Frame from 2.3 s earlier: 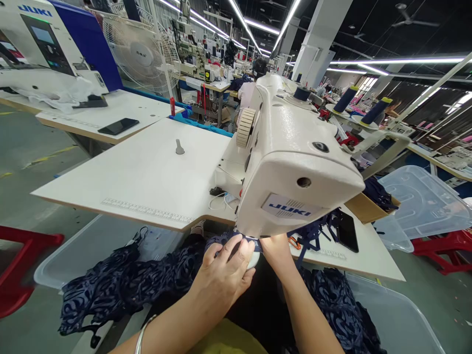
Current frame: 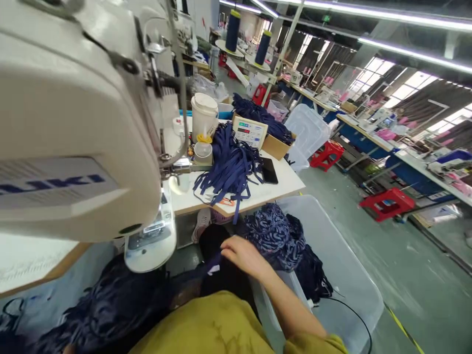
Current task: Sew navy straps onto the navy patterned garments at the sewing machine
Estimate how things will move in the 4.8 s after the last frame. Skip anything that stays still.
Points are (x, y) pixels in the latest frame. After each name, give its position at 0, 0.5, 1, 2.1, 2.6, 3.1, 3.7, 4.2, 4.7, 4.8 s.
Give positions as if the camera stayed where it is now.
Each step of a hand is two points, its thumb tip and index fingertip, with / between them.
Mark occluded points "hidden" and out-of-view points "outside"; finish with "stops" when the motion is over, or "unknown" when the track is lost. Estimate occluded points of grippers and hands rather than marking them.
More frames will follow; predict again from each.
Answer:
navy patterned garment: (181, 283) (270, 243) stops
navy patterned garment: hidden (119, 296) (196, 269) (158, 287) (157, 276) (155, 273) (151, 273) (159, 267) (163, 261) (166, 262)
pile of navy patterned garments: (92, 315) (92, 315) (92, 315) (92, 315) (92, 315) (92, 315) (92, 315) outside outside outside
right hand: (226, 252)/(224, 249) (274, 216)/(275, 215) (226, 250)/(227, 247) (169, 250)/(174, 240) (168, 236)/(162, 234) (164, 228)/(165, 241) (166, 229)/(166, 241) (165, 233)/(174, 243) (171, 234)/(187, 243) (176, 230)/(188, 242)

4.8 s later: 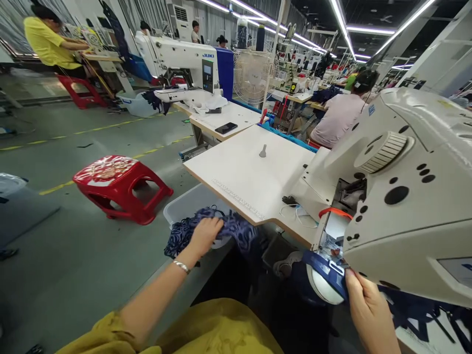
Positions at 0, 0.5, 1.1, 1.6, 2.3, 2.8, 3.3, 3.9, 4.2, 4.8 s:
navy patterned garment: (319, 285) (322, 289) outside (325, 305) (335, 313) (335, 308) (336, 306) (348, 298) (352, 305) (333, 297)
pile of navy patterned garments: (206, 232) (182, 243) (225, 244) stops
navy strap: hidden hidden hidden hidden hidden hidden hidden (363, 270) (378, 275) (375, 281)
left hand: (219, 232)/(219, 224) (204, 247)/(200, 241) (322, 342)/(330, 341) (300, 272)/(296, 273) (321, 286)/(339, 278) (319, 283)/(339, 275) (322, 285)/(339, 277) (317, 279)/(338, 274) (327, 285)/(342, 277) (313, 323)/(345, 291)
right hand: (347, 275)/(346, 294) (351, 280)/(349, 282) (342, 325)/(337, 312) (331, 272)/(334, 285) (355, 271)/(354, 276) (354, 270)/(348, 272) (354, 268)/(350, 270) (356, 269)/(357, 270) (395, 279)/(380, 274) (402, 291)/(390, 285)

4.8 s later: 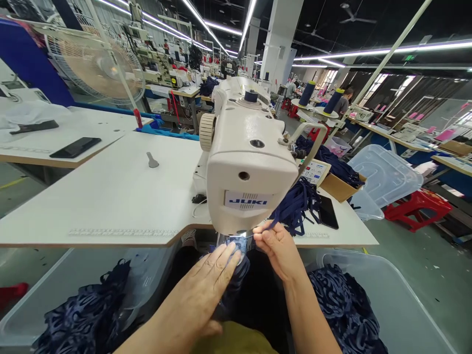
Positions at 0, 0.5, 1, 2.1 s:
navy patterned garment: (236, 267) (230, 266) (230, 255) (235, 250)
navy strap: (254, 233) (254, 234) (244, 238) (241, 239)
left hand: (230, 302)/(239, 257) (224, 277)/(239, 265) (224, 278)/(242, 264) (241, 260)/(242, 245)
right hand: (265, 230)/(265, 228) (254, 232)/(257, 233) (241, 238)/(243, 234) (238, 223)/(229, 214)

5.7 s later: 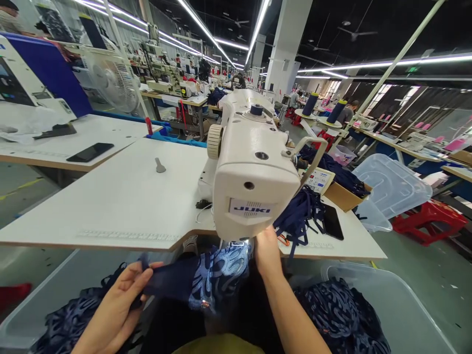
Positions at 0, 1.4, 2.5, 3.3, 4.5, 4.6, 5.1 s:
navy patterned garment: (214, 275) (229, 324) (235, 314) (239, 311) (237, 300) (235, 293) (238, 273)
navy strap: hidden (238, 299) (243, 293) (257, 268) (256, 257) (253, 251) (243, 249)
left hand: (152, 268)/(153, 268) (227, 301)/(233, 309) (235, 300)/(236, 299) (246, 292)/(237, 295) (233, 289)/(230, 283) (225, 283)/(225, 266) (224, 279)/(242, 270)
right hand: (258, 222)/(251, 223) (240, 294)/(238, 300) (252, 307)/(248, 311) (250, 280)/(245, 290) (243, 279)/(244, 281) (243, 268)/(243, 268) (245, 247)/(246, 245)

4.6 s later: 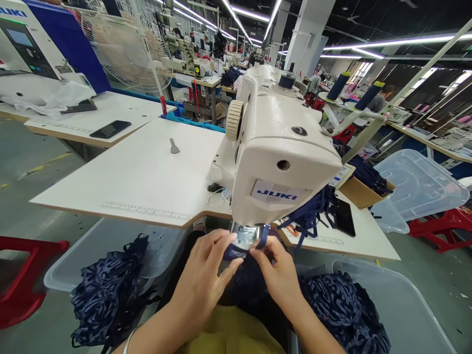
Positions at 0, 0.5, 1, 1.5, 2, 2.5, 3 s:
navy patterned garment: (245, 273) (249, 255) (251, 250) (252, 248) (250, 248) (250, 249) (239, 285)
navy strap: (264, 237) (254, 234) hidden hidden hidden hidden hidden
left hand: (236, 263)/(236, 248) (234, 260)/(253, 253) (247, 253)/(253, 238) (248, 252)/(253, 236) (248, 250)/(250, 236) (248, 251)/(252, 236) (212, 274)/(224, 275)
right hand: (253, 252)/(253, 252) (256, 232)/(257, 230) (257, 221)/(248, 217) (255, 217)/(245, 211) (263, 225)/(261, 218) (233, 256)/(231, 247) unknown

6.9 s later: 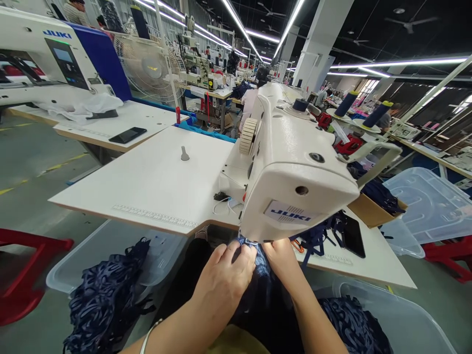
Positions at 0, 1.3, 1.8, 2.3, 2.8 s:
navy patterned garment: (257, 280) (253, 269) (254, 269) (256, 272) (262, 271)
left hand: (249, 260)/(256, 248) (245, 270)/(257, 252) (244, 269)/(255, 252) (244, 271)/(254, 251) (250, 277)/(258, 256)
right hand: (264, 236)/(260, 244) (267, 239)/(266, 241) (265, 239)/(264, 239) (270, 244)/(265, 251) (275, 254)/(267, 263)

